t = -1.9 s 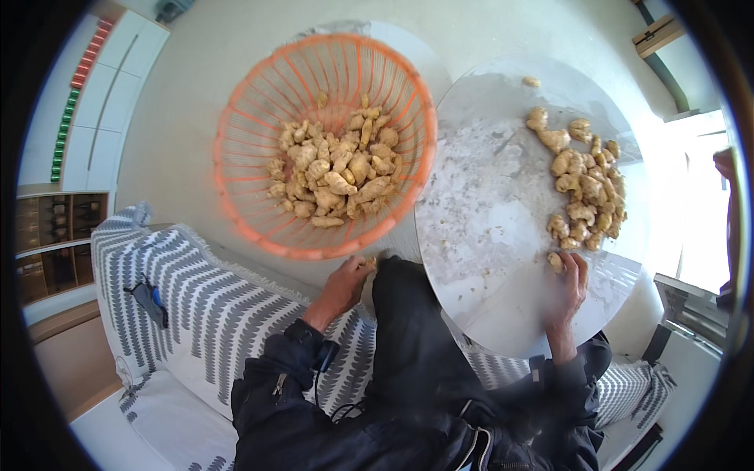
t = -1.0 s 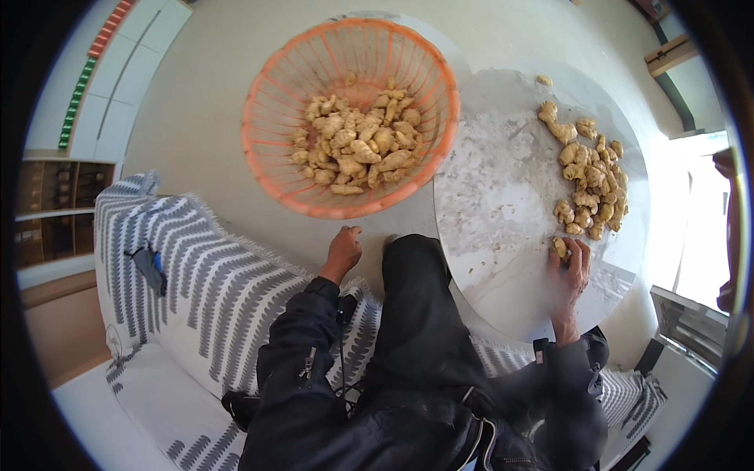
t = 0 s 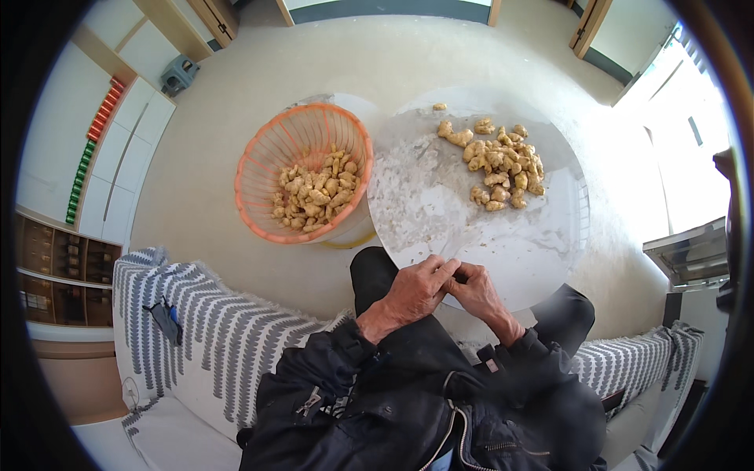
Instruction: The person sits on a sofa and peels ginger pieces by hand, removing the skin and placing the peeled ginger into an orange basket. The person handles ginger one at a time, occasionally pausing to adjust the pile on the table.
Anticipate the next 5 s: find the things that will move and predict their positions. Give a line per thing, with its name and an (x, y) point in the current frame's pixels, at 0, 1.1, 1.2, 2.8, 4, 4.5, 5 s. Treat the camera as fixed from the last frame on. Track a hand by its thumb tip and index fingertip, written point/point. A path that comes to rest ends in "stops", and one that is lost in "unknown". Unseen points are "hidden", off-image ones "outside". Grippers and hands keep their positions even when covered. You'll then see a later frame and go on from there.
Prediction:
small ginger piece: hidden (493, 207) (493, 208) hidden (488, 216) (501, 241) (502, 240)
left hand: (446, 283)/(455, 260) (328, 272)/(327, 261) (331, 276)/(331, 263) (369, 288)/(368, 284) (309, 221)/(310, 211) (448, 213)/(452, 196) (463, 207)/(464, 197)
right hand: (437, 279)/(442, 276) (495, 213)/(498, 191) (494, 215)/(500, 191) (519, 243)/(528, 216) (491, 227)/(498, 207) (507, 251)/(511, 245) (505, 251)/(510, 245)

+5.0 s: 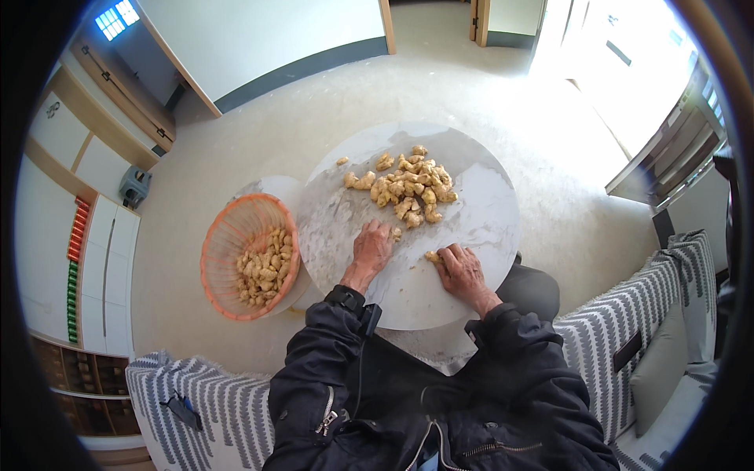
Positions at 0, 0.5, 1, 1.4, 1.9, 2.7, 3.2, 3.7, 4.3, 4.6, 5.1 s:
small ginger piece: (432, 256) (432, 256) (437, 255) (453, 248) (418, 284) (316, 267) hidden hidden hidden hidden hidden
knobby ginger piece: (395, 233) (278, 259) hidden hidden hidden hidden hidden hidden hidden hidden hidden
stubby ginger piece: (413, 219) (413, 219) (413, 219) (413, 219) (413, 219) (413, 219) (413, 219) (419, 230) (410, 228) (417, 228) (277, 255)
left hand: (391, 240)/(389, 231) (277, 261)/(274, 255) (346, 264)/(331, 244) (430, 269)/(424, 247) (363, 282)/(353, 266) (317, 271)/(314, 263) (299, 276)/(295, 266) (349, 280)/(346, 269) (391, 248)/(391, 230) (414, 236)/(419, 223) (280, 261)/(275, 249)
right hand: (440, 264)/(442, 257) (441, 263)/(442, 255) (445, 263)/(445, 254) (458, 256)/(460, 248) (428, 288)/(428, 281) (434, 244)/(436, 231) (420, 227)/(420, 209) (431, 253)/(425, 243) (452, 249)/(447, 236) stops

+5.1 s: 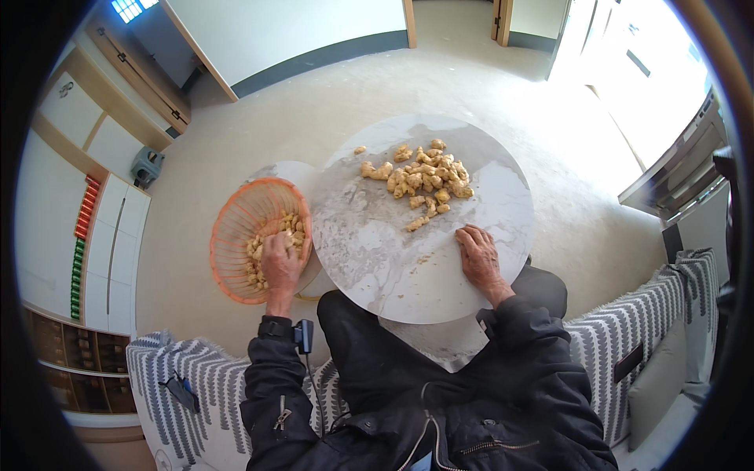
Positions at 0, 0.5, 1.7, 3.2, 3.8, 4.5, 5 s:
pile of ginger roots: (430, 178) (430, 178) (429, 200) (414, 212) (424, 210) (433, 221) (440, 233)
small round ginger piece: (438, 144) (438, 144) (438, 144) (438, 144) (438, 144) (437, 142) (432, 162)
long branched ginger root: hidden hidden (387, 193) (372, 208) stops
left hand: (291, 246)/(287, 234) (323, 229)/(317, 215) (436, 219)/(441, 197) (372, 166)/(363, 146) (435, 185)/(439, 165) (448, 162)/(447, 142) (469, 202)/(473, 189)
right hand: (464, 245)/(460, 234) (463, 246)/(460, 235) (463, 246)/(461, 234) (463, 252)/(460, 239) (462, 255)/(461, 239) (469, 252)/(474, 242) (476, 248)/(483, 238)

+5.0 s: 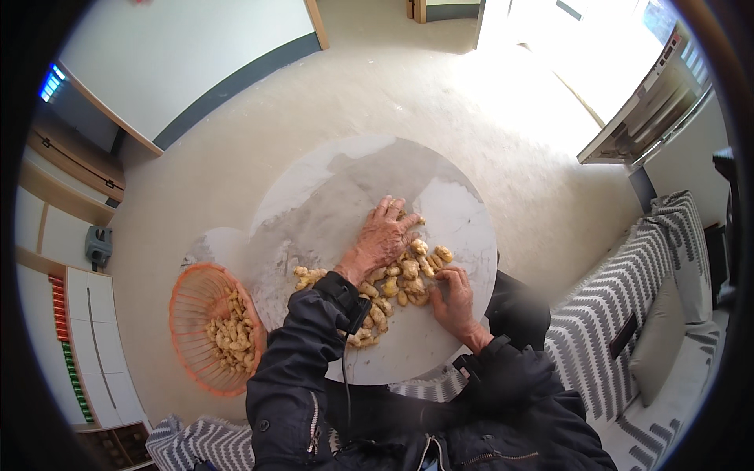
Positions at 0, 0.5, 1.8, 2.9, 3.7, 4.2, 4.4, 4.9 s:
pile of ginger roots: (391, 280) (387, 298) (371, 329) stops
small round ginger piece: (362, 203) (361, 231) stops
long branched ginger root: (310, 277) (310, 277) (310, 274) (290, 289) stops
left hand: (416, 235)/(417, 217) (422, 277)/(422, 256) (299, 293)/(295, 278) (315, 291)/(310, 288) (318, 312)/(316, 291) (296, 312)/(293, 303) (301, 321)/(297, 312) (309, 306)/(303, 295)

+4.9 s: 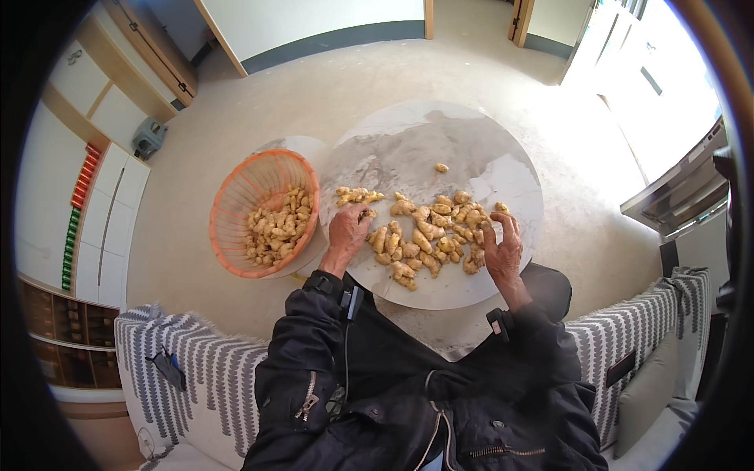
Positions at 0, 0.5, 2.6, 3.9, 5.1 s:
small brownish ginger knob: (369, 214) (417, 248) (435, 281) (434, 287) (431, 287)
left hand: (369, 218)/(366, 207) (411, 252)/(411, 249) (426, 276)/(428, 274) stops
right hand: (488, 227)/(493, 217) (420, 253)/(415, 241) (448, 269)/(431, 278) (445, 271)/(433, 286) (437, 265)/(425, 284)

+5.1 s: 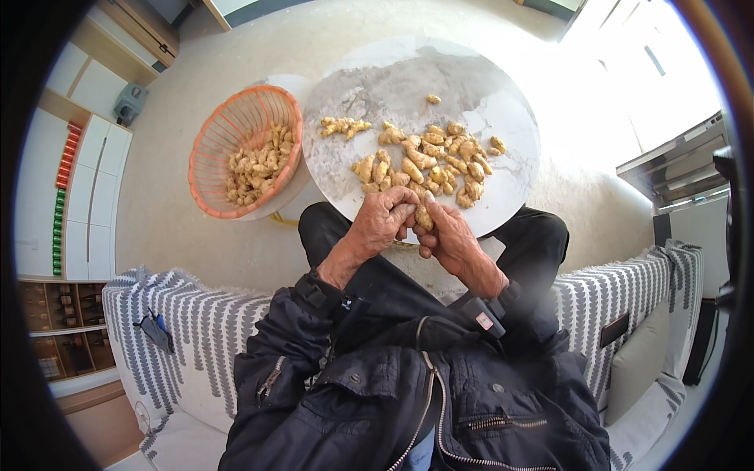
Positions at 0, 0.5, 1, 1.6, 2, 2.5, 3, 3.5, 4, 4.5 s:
small brownish ginger knob: (423, 219) (422, 219) (424, 220) (425, 221) (428, 221) (429, 214) (431, 205) (430, 210) (431, 215) (429, 217)
left hand: (413, 206)/(417, 206) (416, 209)/(415, 206) (413, 211)/(417, 211) (413, 213)/(415, 209) (418, 211)/(420, 211) (421, 206)/(423, 203) (427, 215)/(425, 203) (418, 209)/(425, 205) (419, 211)/(423, 208) (427, 218)/(426, 205)
right hand: (430, 194)/(416, 215) (429, 196)/(417, 209) (429, 201)/(417, 211) (433, 200)/(419, 208) (435, 199)/(422, 211) (439, 192)/(425, 210) (444, 186)/(427, 204) (445, 189)/(425, 210) (445, 191)/(426, 217) (437, 197)/(422, 221)

